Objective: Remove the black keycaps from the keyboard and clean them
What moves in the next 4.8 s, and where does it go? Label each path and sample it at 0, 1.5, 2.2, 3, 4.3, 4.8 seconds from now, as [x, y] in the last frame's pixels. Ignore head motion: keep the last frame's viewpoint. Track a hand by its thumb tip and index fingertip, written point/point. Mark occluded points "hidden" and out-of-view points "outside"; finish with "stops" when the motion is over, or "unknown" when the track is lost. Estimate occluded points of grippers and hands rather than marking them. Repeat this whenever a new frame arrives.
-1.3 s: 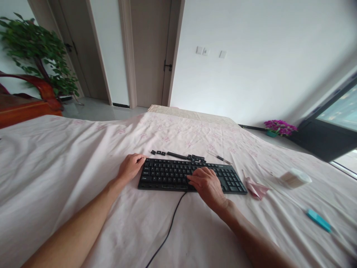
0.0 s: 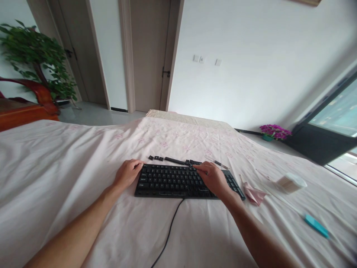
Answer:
black keycap: hidden hidden [164, 175] [164, 179] [192, 190] [192, 192]
left hand: [142, 164]/[146, 164] [142, 163]/[145, 164] [163, 175]/[165, 171] [162, 179]/[167, 175] [145, 166]/[150, 163] [145, 166]/[151, 163]
right hand: [199, 169]/[193, 166] [184, 156]/[183, 156] [166, 174]/[166, 180] [167, 180]/[165, 184] [193, 189]/[192, 190] [196, 190]/[193, 194]

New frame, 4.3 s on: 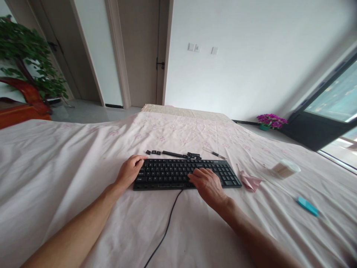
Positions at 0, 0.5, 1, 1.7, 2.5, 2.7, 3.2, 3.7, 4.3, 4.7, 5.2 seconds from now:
black keycap: hidden hidden hidden hidden [187, 149] [192, 161] [195, 180] [195, 181] hidden hidden hidden
right hand: [191, 180]/[190, 181] [193, 181]/[191, 185] [197, 185]/[192, 188] [190, 151]/[189, 151] [188, 150]/[187, 151] [192, 161]/[189, 160] [196, 180]/[195, 180] [196, 179]/[194, 179] [201, 183]/[193, 182] [201, 180]/[194, 180] [199, 153]/[197, 153]

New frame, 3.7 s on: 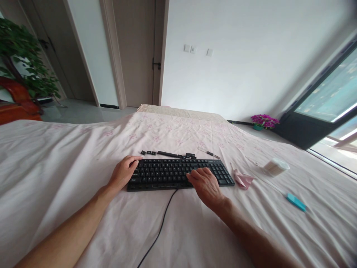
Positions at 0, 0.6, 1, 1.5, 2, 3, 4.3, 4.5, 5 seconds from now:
wide black keycap: hidden hidden [190, 155] [190, 155] [190, 154] [188, 147] [196, 169] [201, 174] [200, 178]
left hand: [137, 161]/[143, 157] [136, 161]/[142, 157] [137, 161]/[142, 158] [137, 161]/[142, 158] [137, 160]/[142, 157] [137, 160]/[142, 158] [148, 157]/[152, 153] [134, 153]/[137, 149] [132, 157]/[134, 153]
right hand: [190, 178]/[188, 179] [195, 182]/[187, 181] [195, 179]/[189, 179] [194, 153]/[192, 152] [192, 151]/[191, 152] [189, 149]/[188, 151] [195, 172]/[192, 166] [202, 176]/[198, 171] [201, 178]/[194, 177]

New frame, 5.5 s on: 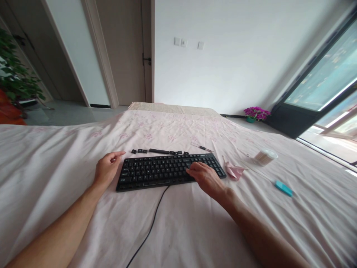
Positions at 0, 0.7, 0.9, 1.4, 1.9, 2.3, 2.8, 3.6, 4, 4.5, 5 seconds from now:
black Ctrl keycap: [134, 152] [134, 152] [134, 152] [134, 152] [132, 150] [128, 149] [123, 152] [123, 155] [121, 156] [121, 156] [122, 160]
right hand: [191, 174]/[187, 175] [195, 178]/[189, 182] [198, 170]/[188, 171] [146, 150]/[143, 149] [132, 151]/[130, 150] [128, 150]/[127, 144] [122, 152]/[121, 149] [121, 157]/[122, 150] [120, 157]/[121, 151] [119, 158]/[121, 155] [122, 163]/[123, 158]

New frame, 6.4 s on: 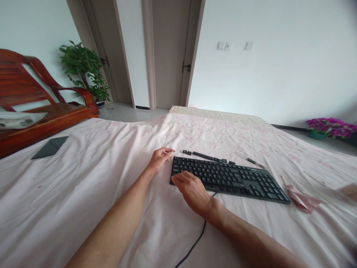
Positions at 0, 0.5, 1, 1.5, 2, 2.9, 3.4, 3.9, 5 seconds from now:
black Windows keycap: [185, 152] [185, 152] [185, 152] [185, 152] [185, 150] [182, 180] stops
right hand: [178, 184]/[175, 186] [179, 184]/[174, 185] [182, 186]/[176, 187] [192, 151]/[188, 149] [187, 149]/[185, 151] [182, 182]/[180, 180] [182, 182]/[180, 181] [182, 181]/[180, 180] [190, 189]/[181, 185]

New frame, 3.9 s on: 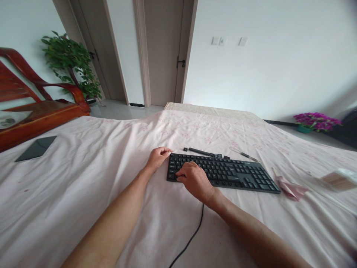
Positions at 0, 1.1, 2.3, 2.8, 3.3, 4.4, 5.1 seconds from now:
black Alt keycap: [185, 150] [185, 150] [185, 148] [180, 150] [183, 163] [186, 177] [185, 178]
right hand: [179, 177]/[177, 176] [187, 185]/[178, 181] [187, 148]/[184, 150] [181, 152]/[178, 148] [186, 164]/[181, 161] [186, 177]/[183, 177] [187, 176]/[184, 182]

